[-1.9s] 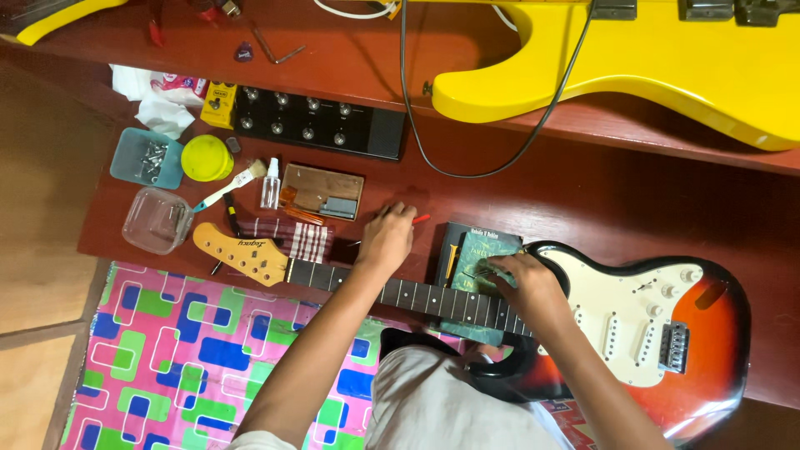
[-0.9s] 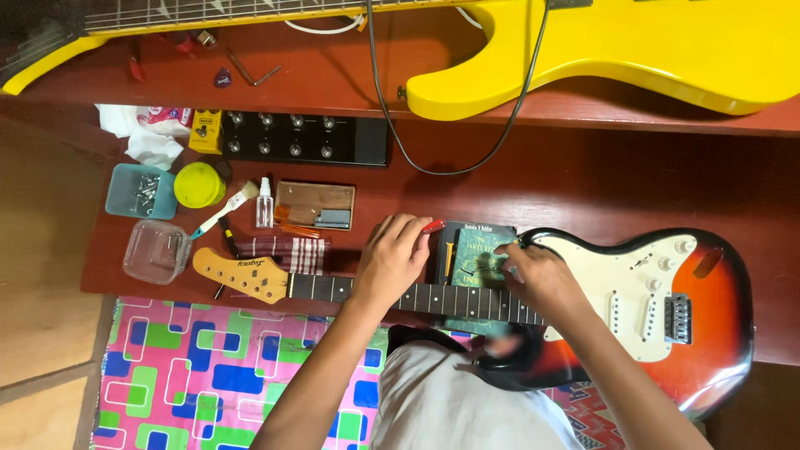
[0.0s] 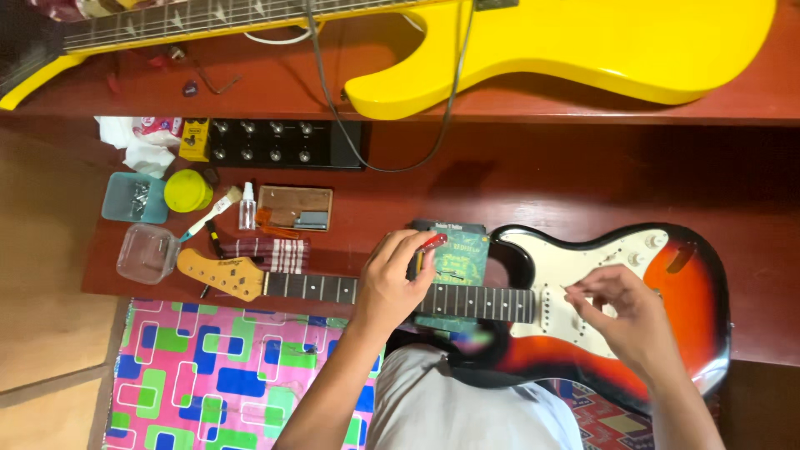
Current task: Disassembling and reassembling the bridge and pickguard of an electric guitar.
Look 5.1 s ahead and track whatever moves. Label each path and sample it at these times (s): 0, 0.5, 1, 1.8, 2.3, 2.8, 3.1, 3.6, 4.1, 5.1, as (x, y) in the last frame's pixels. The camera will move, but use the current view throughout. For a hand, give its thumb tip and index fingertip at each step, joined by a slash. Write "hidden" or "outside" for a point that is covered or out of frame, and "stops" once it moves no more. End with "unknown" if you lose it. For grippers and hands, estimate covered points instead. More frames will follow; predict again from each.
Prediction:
red-handled screwdriver: (429, 245) (609, 318) (622, 350) (638, 351) (722, 378) (752, 366) (733, 360) (737, 359) (731, 346) (723, 339)
small metal screw: (564, 289) (668, 336) (649, 330) (649, 337) hidden hidden hidden hidden hidden hidden
left hand: (427, 250)/(433, 235) (608, 325)/(616, 309) (627, 359)/(630, 343) (640, 359)/(647, 343) (731, 390)/(736, 359) (659, 345)/(655, 330) (653, 339)/(652, 332) (652, 337)/(650, 333) (669, 338)/(678, 327) outside
right hand: (571, 300)/(583, 289) (685, 346)/(698, 336) (652, 336)/(667, 330) (650, 342)/(661, 335) (729, 385)/(706, 353) (783, 364)/(752, 361) (759, 357)/(735, 354) (756, 355)/(736, 353) (727, 345)/(724, 342) (690, 345)/(687, 332)

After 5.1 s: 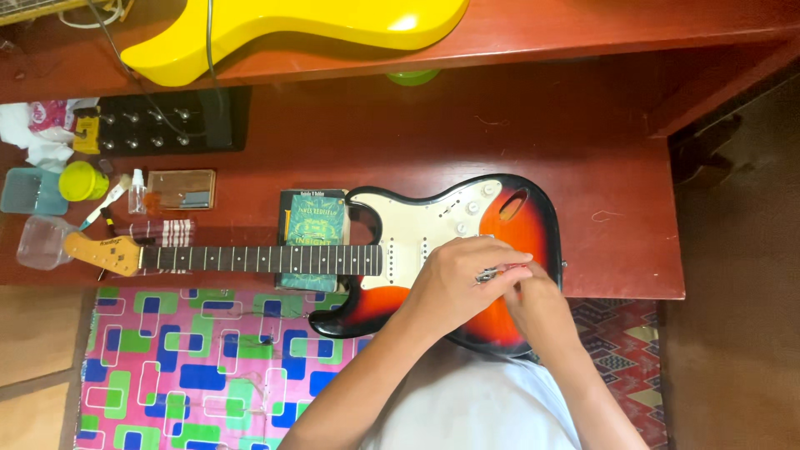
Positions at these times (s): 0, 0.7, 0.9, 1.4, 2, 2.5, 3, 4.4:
left hand: (526, 274)/(531, 264) (494, 278)/(502, 260) (496, 275)/(501, 252) (501, 282)/(506, 262) (491, 280)/(497, 264) (503, 282)/(510, 267) (504, 284)/(511, 265) (492, 278)/(503, 258)
right hand: (507, 283)/(510, 272) (496, 274)/(508, 261) (508, 278)/(503, 256) (501, 284)/(509, 278) (499, 287)/(501, 273) (505, 282)/(514, 276) (502, 272)/(528, 271) (508, 277)/(513, 274)

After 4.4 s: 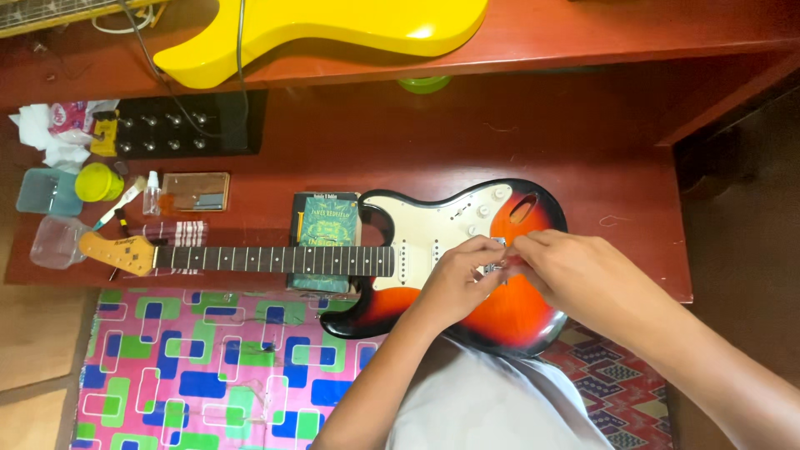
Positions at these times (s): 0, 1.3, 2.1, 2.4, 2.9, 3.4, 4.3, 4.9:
left hand: (504, 274)/(515, 255) (507, 277)/(520, 271) (503, 271)/(516, 261) (496, 273)/(507, 282) (503, 266)/(519, 257) (506, 274)/(522, 267) (512, 275)/(525, 266) (508, 269)/(523, 257)
right hand: (520, 272)/(525, 270) (517, 274)/(523, 266) (527, 272)/(515, 263) (506, 273)/(520, 268) (525, 265)/(523, 251) (527, 267)/(532, 266) (521, 276)/(530, 272) (525, 277)/(520, 266)

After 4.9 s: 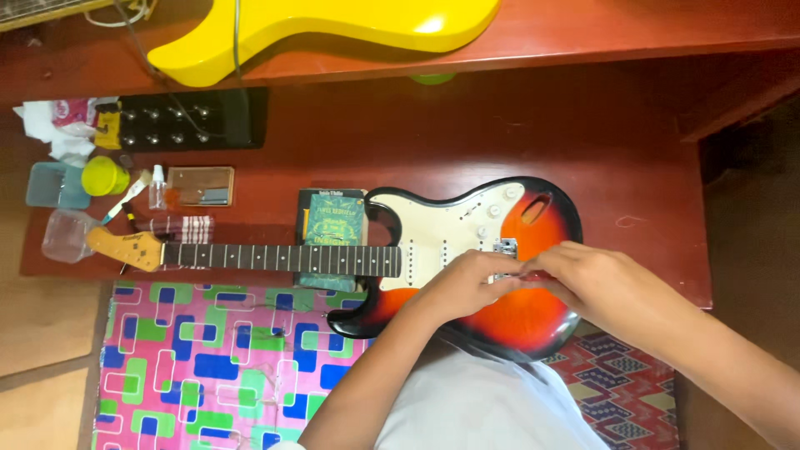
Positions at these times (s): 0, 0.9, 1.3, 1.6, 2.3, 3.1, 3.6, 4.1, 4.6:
red-handled screwdriver: (524, 273) (532, 277) (576, 326) (610, 353) (675, 313) (680, 305) (565, 253) (548, 255) (545, 254)
left hand: (521, 280)/(537, 267) (310, 238)/(316, 230) (306, 235)/(306, 235) (345, 223)/(352, 195) (506, 251)/(509, 242) (504, 256)/(508, 245) (496, 261)/(509, 249) (500, 256)/(501, 247) (499, 254)/(499, 248)
right hand: (539, 289)/(533, 277) (570, 284)/(559, 269) (614, 345)/(610, 326) (657, 368)/(645, 351) (720, 301)/(707, 305) (711, 291)/(699, 294) (575, 256)/(568, 250) (560, 253)/(554, 250) (552, 256)/(550, 249)

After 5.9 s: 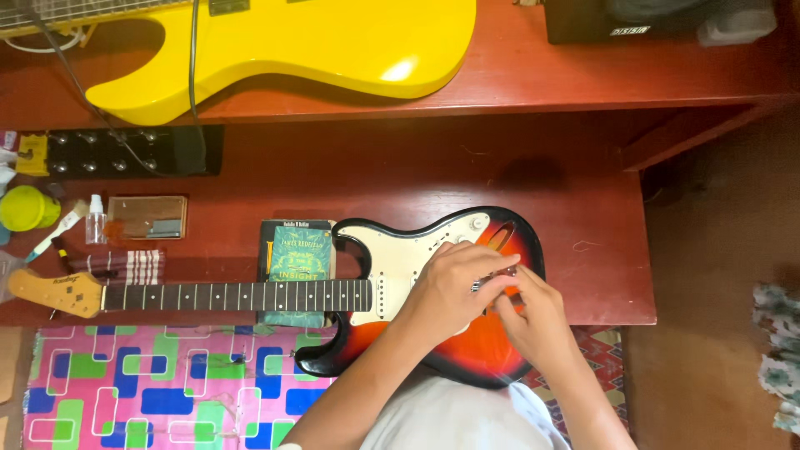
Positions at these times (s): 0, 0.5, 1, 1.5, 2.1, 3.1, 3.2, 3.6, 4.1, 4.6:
left hand: (513, 278)/(517, 265) (505, 282)/(509, 263) (498, 279)/(501, 260) (496, 281)/(504, 261) (496, 280)/(509, 269) (496, 279)/(507, 268) (494, 279)/(505, 274) (489, 274)/(499, 266) (494, 279)/(507, 271) (491, 285)/(505, 276)
right hand: (501, 286)/(495, 288) (495, 281)/(494, 277) (489, 278)/(495, 268) (505, 271)/(504, 260) (509, 279)/(515, 270) (505, 271)/(517, 262) (507, 268)/(521, 259) (499, 269)/(511, 257) (511, 281)/(513, 269) (504, 275)/(506, 268)

